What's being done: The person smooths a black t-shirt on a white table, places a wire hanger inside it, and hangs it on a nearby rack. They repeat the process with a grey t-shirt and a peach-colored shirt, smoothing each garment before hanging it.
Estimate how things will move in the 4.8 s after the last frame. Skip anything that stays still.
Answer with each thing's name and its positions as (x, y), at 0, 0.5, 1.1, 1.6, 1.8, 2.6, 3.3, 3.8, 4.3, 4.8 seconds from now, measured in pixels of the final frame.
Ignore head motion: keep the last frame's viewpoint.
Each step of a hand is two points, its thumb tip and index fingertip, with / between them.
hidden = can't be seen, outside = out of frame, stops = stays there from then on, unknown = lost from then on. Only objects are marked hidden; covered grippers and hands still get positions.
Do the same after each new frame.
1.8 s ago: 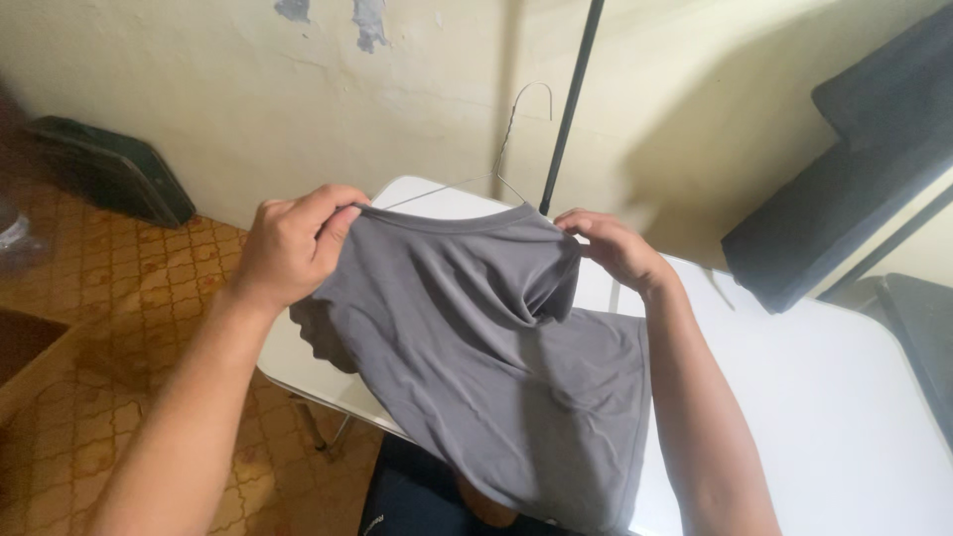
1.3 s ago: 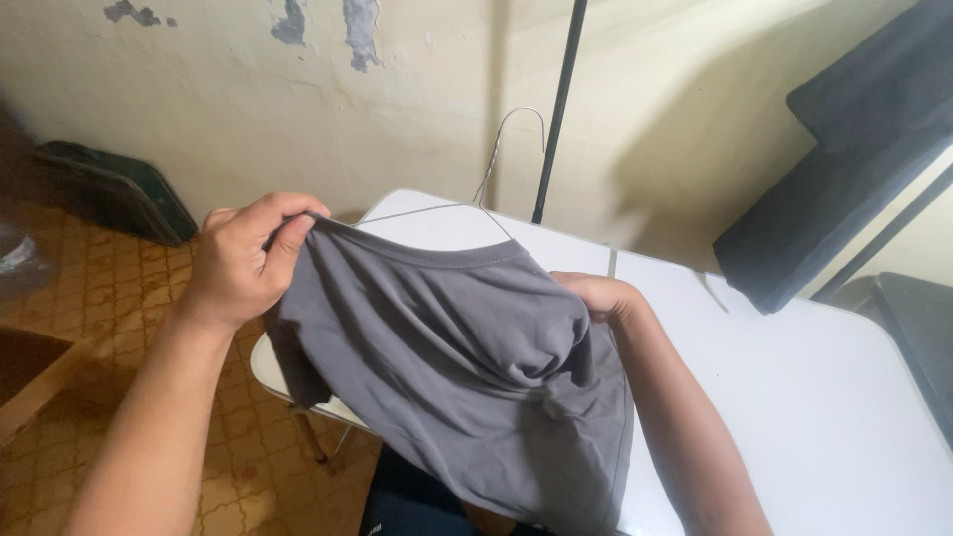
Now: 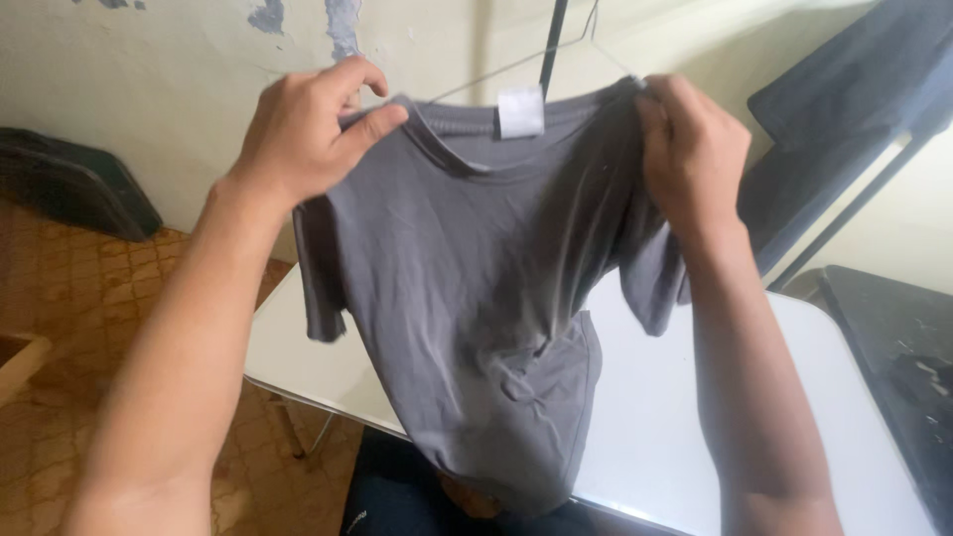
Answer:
grey t-shirt: (484, 283) (562, 189) (560, 184) (587, 131) (606, 62) outside outside (874, 10) (845, 76) (866, 27)
wire hanger: (573, 60) outside outside outside outside outside outside outside outside outside
left hand: (405, 105)/(377, 96) outside outside outside outside outside outside outside outside outside
right hand: (647, 98)/(648, 89) outside outside (772, 18)/(785, 48) (771, 55)/(788, 73) outside outside outside outside outside

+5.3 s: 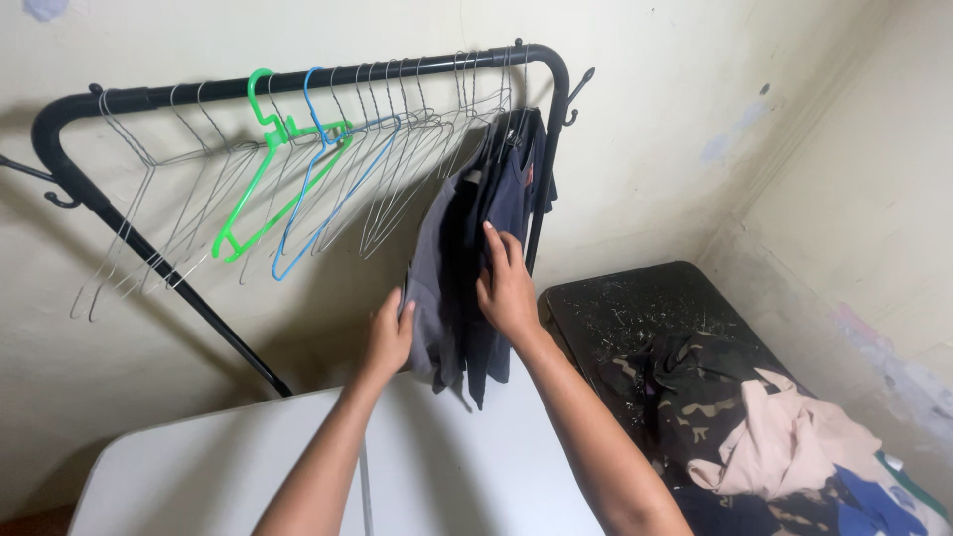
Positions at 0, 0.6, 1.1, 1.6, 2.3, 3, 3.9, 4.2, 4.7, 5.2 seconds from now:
grey t-shirt: (429, 290) (416, 341) stops
peach shirt: (782, 439) (782, 439) (782, 439) (782, 439) (798, 479) outside (256, 470) outside outside outside
left hand: (411, 305)/(402, 291) (380, 491)/(372, 504) (436, 499)/(421, 501) outside outside/(620, 506) outside (133, 441)/(127, 439) outside outside outside
right hand: (486, 278)/(487, 224) outside/(512, 529) outside outside (705, 532)/(706, 516) outside/(312, 529) (391, 397)/(384, 401) outside outside outside

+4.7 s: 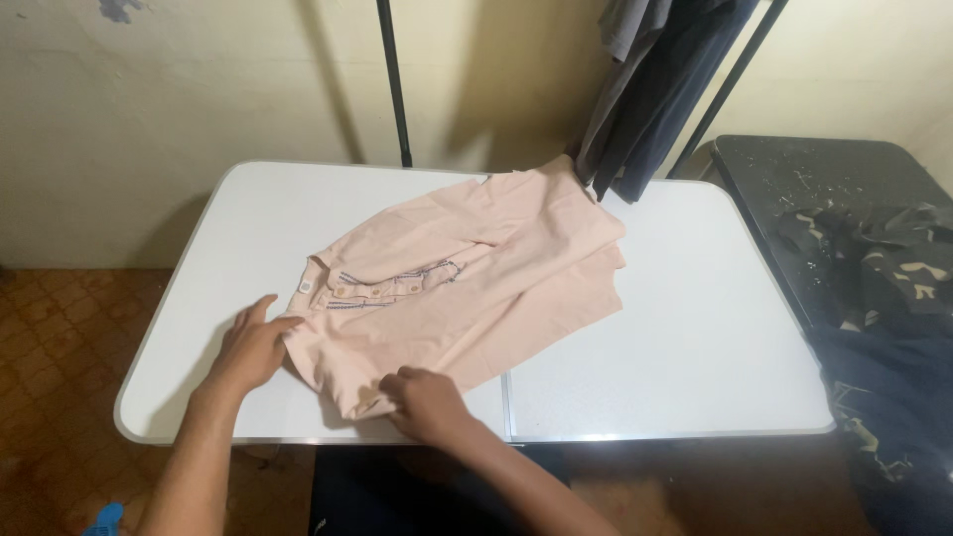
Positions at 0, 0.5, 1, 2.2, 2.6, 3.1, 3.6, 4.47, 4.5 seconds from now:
peach shirt: (454, 283) (443, 302) (451, 312) (441, 341) (461, 337) (450, 330) (456, 332) (451, 307) (450, 308)
left hand: (276, 346)/(301, 319) (394, 456)/(377, 417) (362, 450)/(361, 439) (365, 395)/(339, 361) (341, 398)/(305, 369) (363, 373)/(339, 341) (356, 365)/(322, 333) (385, 332)/(364, 301) (392, 340)/(372, 308)
right hand: (392, 411)/(381, 389) (518, 369)/(511, 356) (567, 405)/(558, 391) (563, 384)/(579, 355) (593, 373)/(612, 345) (380, 398)/(375, 360) (509, 372)/(520, 337) (499, 332)/(504, 298) (487, 337)/(492, 302)

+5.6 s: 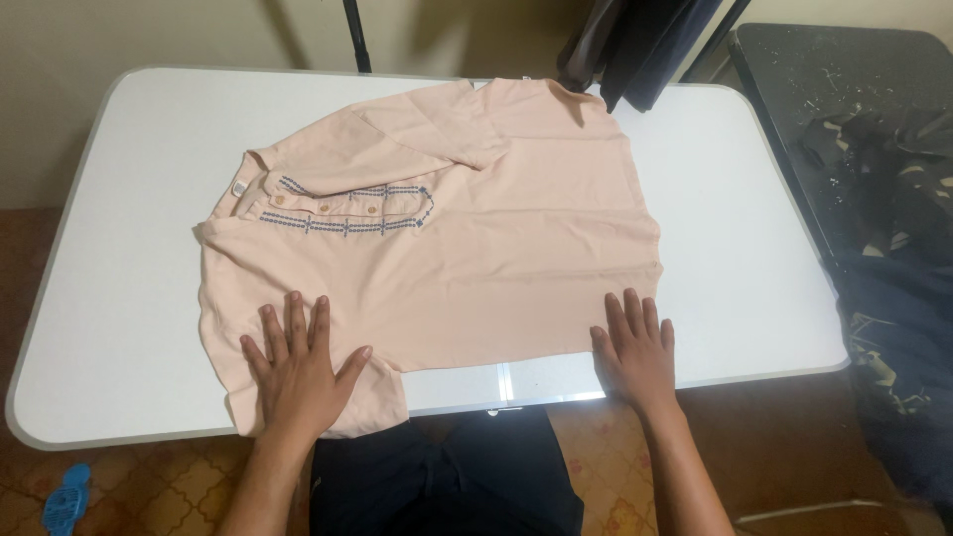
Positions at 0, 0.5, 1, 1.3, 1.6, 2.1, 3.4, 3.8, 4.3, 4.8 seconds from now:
peach shirt: (439, 246) (436, 252) (428, 242) (424, 251) (423, 283) (423, 274) (424, 288) (432, 292) (427, 319) (431, 322)
left hand: (367, 349)/(318, 301) (339, 387)/(287, 343) (236, 357)/(190, 330) (221, 376)/(186, 336) (234, 428)/(209, 384) (270, 355)/(256, 327) (318, 331)/(281, 288) (320, 353)/(285, 305) (315, 417)/(280, 360) (395, 252)/(396, 226)
right hand: (597, 330)/(614, 294) (613, 356)/(633, 324) (416, 357)/(412, 325) (360, 400)/(350, 362) (361, 452)/(351, 419) (322, 331)/(305, 318) (566, 224)/(584, 196) (576, 257)/(595, 227) (587, 316)/(609, 283) (522, 296)/(536, 257)

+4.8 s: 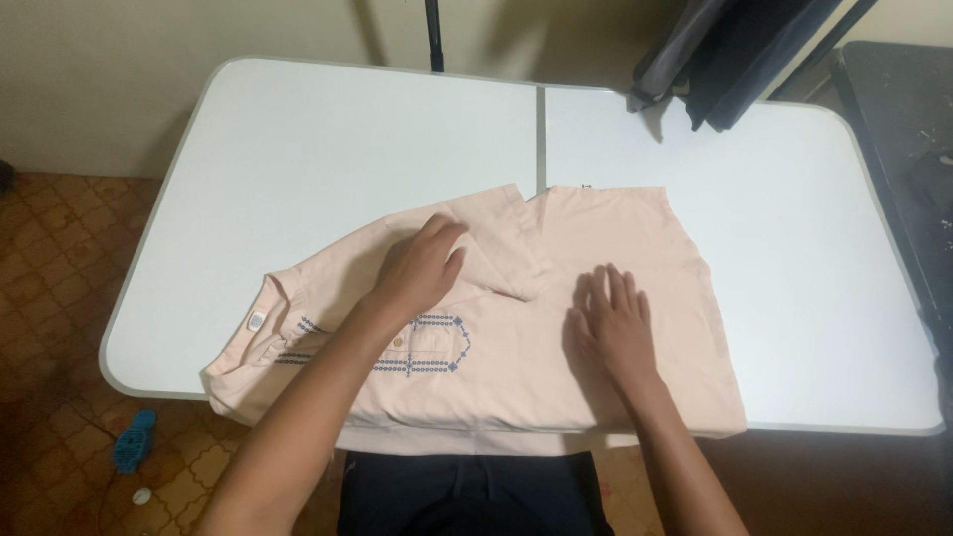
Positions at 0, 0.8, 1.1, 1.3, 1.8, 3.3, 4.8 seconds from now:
peach shirt: (484, 328) (479, 300) (473, 304) (477, 310) (467, 316) (464, 311) (465, 304)
left hand: (459, 255)/(462, 228) (363, 87)/(355, 74) (414, 216)/(399, 177) (428, 271)/(409, 231) (420, 274)/(397, 229) (422, 270)/(398, 227) (397, 175)/(394, 164)
right hand: (578, 313)/(597, 275) (552, 301)/(564, 264) (550, 302)/(561, 265) (531, 290)/(532, 253) (583, 231)/(596, 199) (652, 252)/(670, 225) (407, 276)/(408, 235)

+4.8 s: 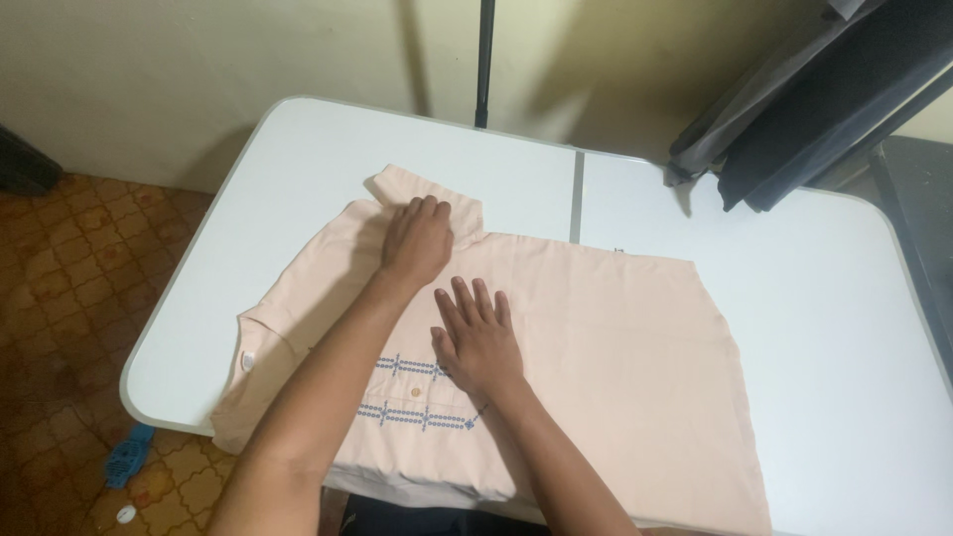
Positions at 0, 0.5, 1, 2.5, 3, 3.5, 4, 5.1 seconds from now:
peach shirt: (491, 365) (487, 352) (490, 344) (502, 352) (497, 362) (493, 358) (504, 331) (511, 337)
left hand: (440, 227)/(438, 215) (488, 225)/(475, 185) (450, 174)/(438, 139) (422, 311)/(401, 265) (422, 319)/(396, 272) (421, 315)/(395, 267) (429, 272)/(403, 228) (333, 254)/(317, 218)
right hand: (439, 331)/(444, 289) (441, 329)/(446, 287) (443, 325)/(447, 285) (447, 326)/(454, 286) (524, 273)/(535, 242) (582, 378)/(597, 335) (590, 316)/(602, 279) (644, 305)/(662, 274)

